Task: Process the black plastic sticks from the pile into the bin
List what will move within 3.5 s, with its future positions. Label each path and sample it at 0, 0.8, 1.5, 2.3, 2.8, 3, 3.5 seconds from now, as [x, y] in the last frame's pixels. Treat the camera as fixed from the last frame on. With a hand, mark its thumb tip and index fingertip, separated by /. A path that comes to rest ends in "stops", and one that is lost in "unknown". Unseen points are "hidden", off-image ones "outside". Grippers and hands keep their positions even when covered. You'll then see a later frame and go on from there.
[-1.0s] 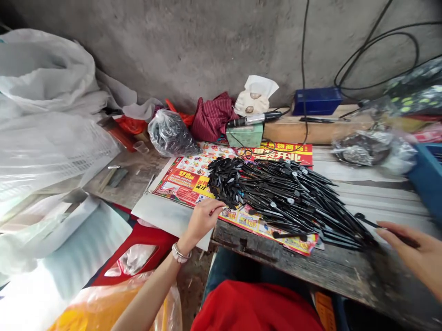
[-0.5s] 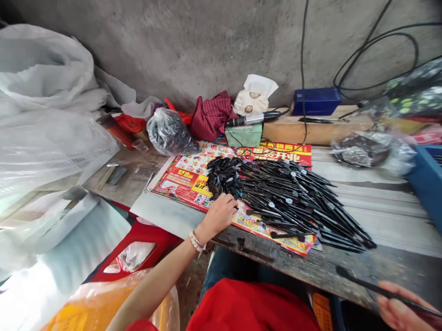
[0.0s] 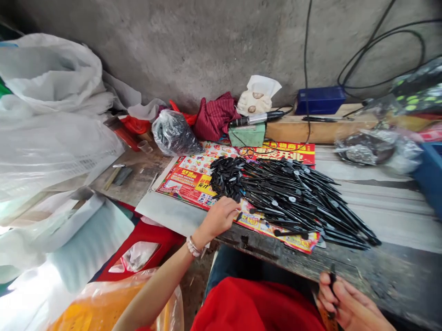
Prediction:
black plastic stick: hidden [295, 274] [306, 269] [302, 287] [304, 289] [306, 291] [300, 277]
small black plastic clip: [239, 211] [263, 237] [284, 244] [279, 264] [283, 267] [286, 270] [286, 266]
left hand: [238, 210]/[242, 212] [264, 234]/[272, 239] [278, 243]/[286, 245] [285, 270]/[293, 273] [288, 269]/[294, 272] [286, 268]/[294, 272] [289, 270]/[299, 268]

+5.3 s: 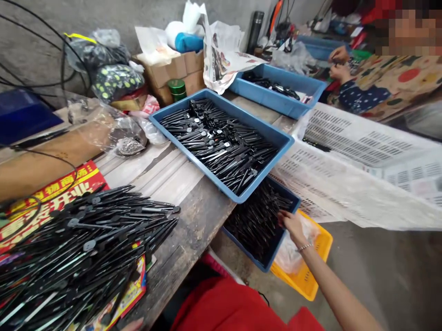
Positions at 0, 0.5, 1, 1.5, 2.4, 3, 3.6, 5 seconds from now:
black plastic stick: [129, 303] [129, 303] [129, 303] [136, 295] [179, 314] outside outside outside

